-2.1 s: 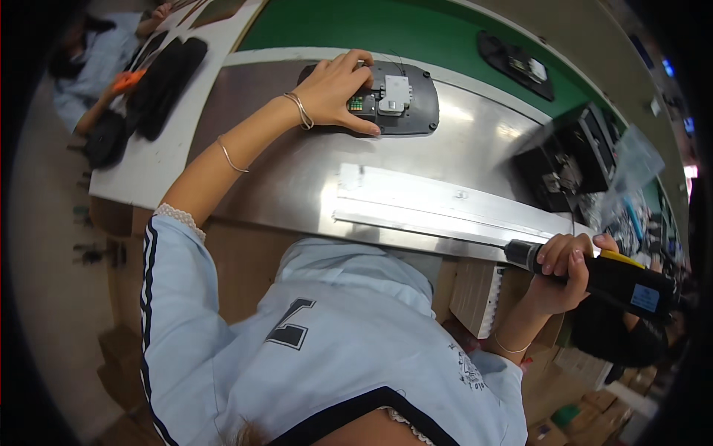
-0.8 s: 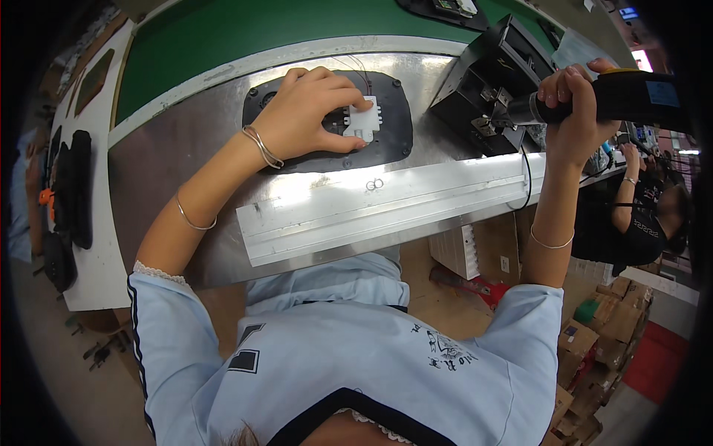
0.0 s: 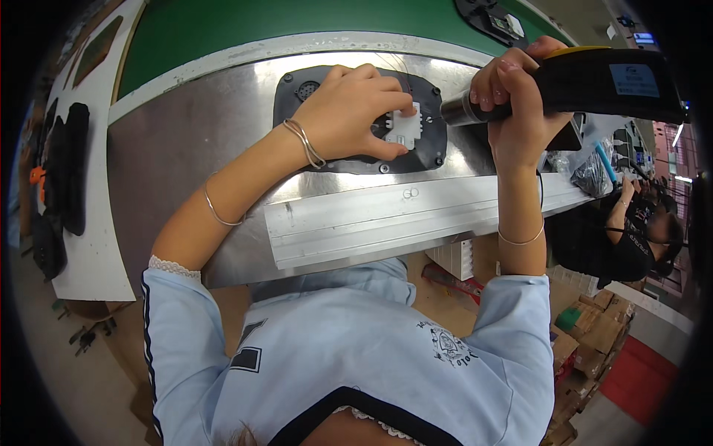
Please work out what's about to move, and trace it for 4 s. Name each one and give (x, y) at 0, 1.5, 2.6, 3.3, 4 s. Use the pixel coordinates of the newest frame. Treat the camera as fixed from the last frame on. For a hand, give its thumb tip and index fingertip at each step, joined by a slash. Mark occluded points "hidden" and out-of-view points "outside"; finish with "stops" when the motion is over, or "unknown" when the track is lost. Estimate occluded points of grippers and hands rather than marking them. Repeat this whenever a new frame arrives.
black and yellow electric screwdriver: (568, 85) (627, 135) (566, 80) (643, 158) (623, 144)
left hand: (397, 149)/(403, 116) (401, 143)/(406, 110) (408, 145)/(412, 111) (407, 142)/(409, 108) (402, 142)/(412, 91)
right hand: (510, 64)/(531, 43) (601, 106)/(615, 99) (498, 62)/(521, 48) (620, 128)/(634, 118) (597, 119)/(609, 85)

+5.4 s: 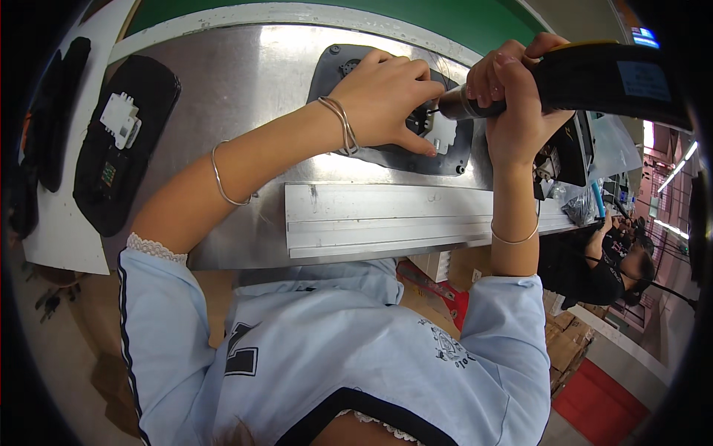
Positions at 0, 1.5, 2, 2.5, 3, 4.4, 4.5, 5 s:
black and yellow electric screwdriver: (568, 80) (610, 144) (585, 111) (585, 111) (586, 110) (556, 322) (550, 324) (560, 271)
black plastic panel with white module: (392, 109) (405, 114) (396, 113) (396, 112) hidden (436, 75) (452, 36) outside
right hand: (500, 55)/(527, 46) (567, 110)/(593, 86) (524, 80)/(550, 61) (523, 78)/(549, 65) (523, 77)/(551, 63) (503, 318)/(530, 298) (498, 321)/(527, 301) (528, 266)/(555, 236)

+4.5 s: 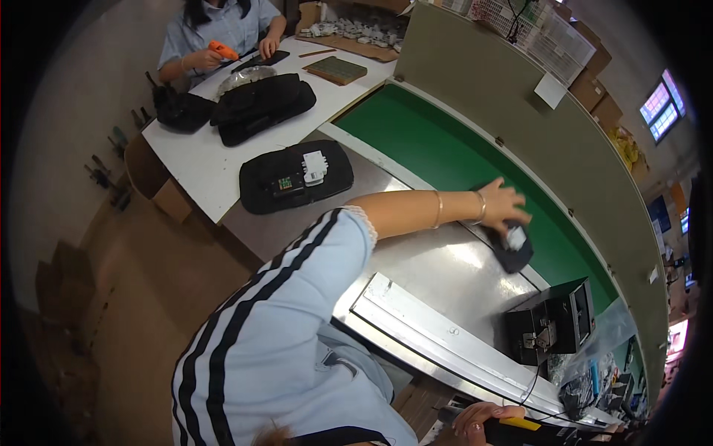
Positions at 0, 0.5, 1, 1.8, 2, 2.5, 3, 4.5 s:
black and yellow electric screwdriver: (521, 434) (539, 402) (502, 445) (642, 363) (649, 333) (639, 321) (589, 242) (635, 326)
black plastic panel with white module: (504, 232) (519, 181) stops
black plastic panel with white module: (296, 176) (298, 173) (334, 186) (366, 216) (369, 220) (377, 230) (375, 227) (372, 222)
left hand: (503, 238)/(521, 218) (325, 182)/(325, 159) (319, 208)/(323, 180) (371, 247)/(393, 223) (373, 249)/(394, 227) (381, 259)/(406, 234) (383, 264)/(415, 235) (377, 260)/(427, 218)
right hand: (473, 426)/(503, 408) (510, 393)/(540, 375) (448, 419)/(500, 392) (614, 328)/(640, 308) (619, 303)/(643, 284) (607, 294)/(628, 284) (531, 216)/(562, 191) (591, 278)/(617, 274)

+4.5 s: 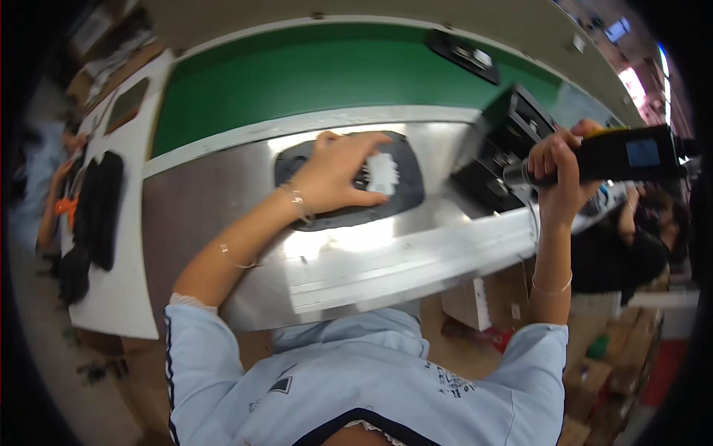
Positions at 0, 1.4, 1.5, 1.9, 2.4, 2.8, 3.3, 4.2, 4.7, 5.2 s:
black and yellow electric screwdriver: (599, 157) (594, 164) (592, 159) (571, 147) (519, 104) (517, 118) (490, 111) (480, 123) (593, 175) (593, 157)
left hand: (382, 203)/(388, 143) (384, 204)/(389, 148) (384, 203)/(389, 148) (390, 202)/(395, 148) (392, 201)/(399, 147) (397, 204)/(402, 149) (391, 206)/(395, 147) (391, 204)/(396, 148) stops
right hand: (555, 136)/(569, 122) (560, 147)/(574, 137) (559, 147)/(572, 136) (522, 131)/(536, 93) (466, 101)/(479, 78) (462, 113)/(482, 96) (442, 111)/(455, 87) (439, 112)/(457, 92) (563, 151)/(579, 130) (563, 142)/(577, 138)

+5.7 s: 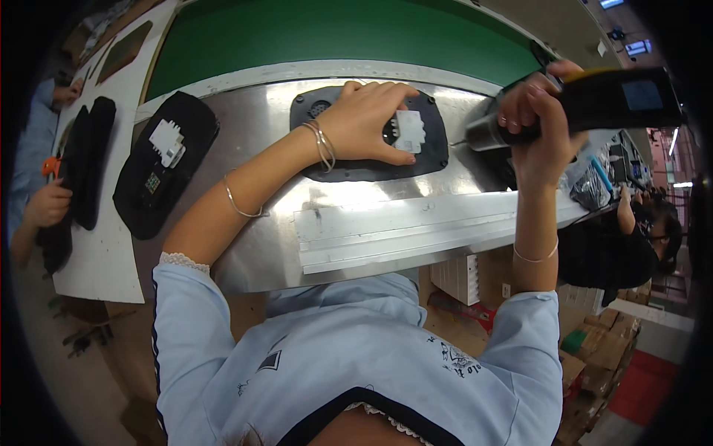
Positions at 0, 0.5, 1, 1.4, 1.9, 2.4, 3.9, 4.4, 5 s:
black and yellow electric screwdriver: (579, 107) (502, 47) (495, 47) (502, 44) (629, 163) (614, 145) (535, 71) (511, 66) (503, 60)
right hand: (536, 87)/(548, 59) (441, 46)/(456, 21) (428, 51)/(450, 40) (444, 43)/(458, 16) (600, 137)/(617, 127) (583, 126)/(598, 118) (472, 60)/(490, 32) (453, 61)/(467, 34) (446, 57)/(459, 34)

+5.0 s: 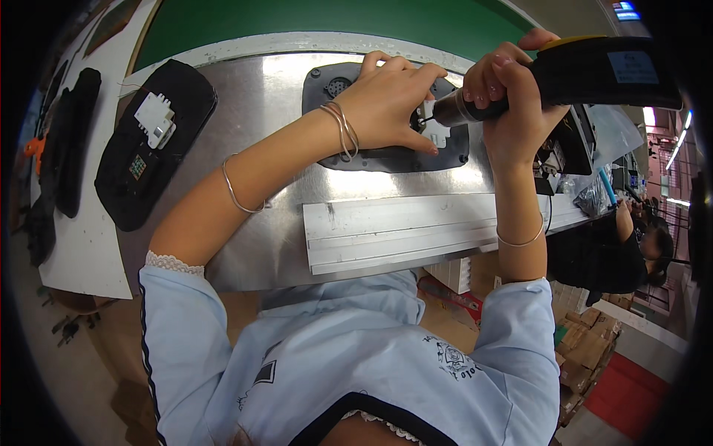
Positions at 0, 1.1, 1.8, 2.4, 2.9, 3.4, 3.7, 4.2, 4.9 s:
black and yellow electric screwdriver: (563, 78) (576, 306) (567, 288) (560, 293) (564, 282) (566, 281) (568, 273) (570, 265) (574, 263)
black plastic panel with white module: (385, 117) (410, 55) (542, 33) stops
left hand: (431, 151)/(446, 78) (426, 75)/(446, 35) unknown
right hand: (502, 59)/(520, 38) (536, 296)/(556, 274) (529, 280)/(552, 258) (526, 284)/(547, 260) (526, 274)/(545, 246) (525, 273)/(544, 242) (528, 266)/(547, 235) (531, 257)/(550, 220) (538, 254)/(558, 225)

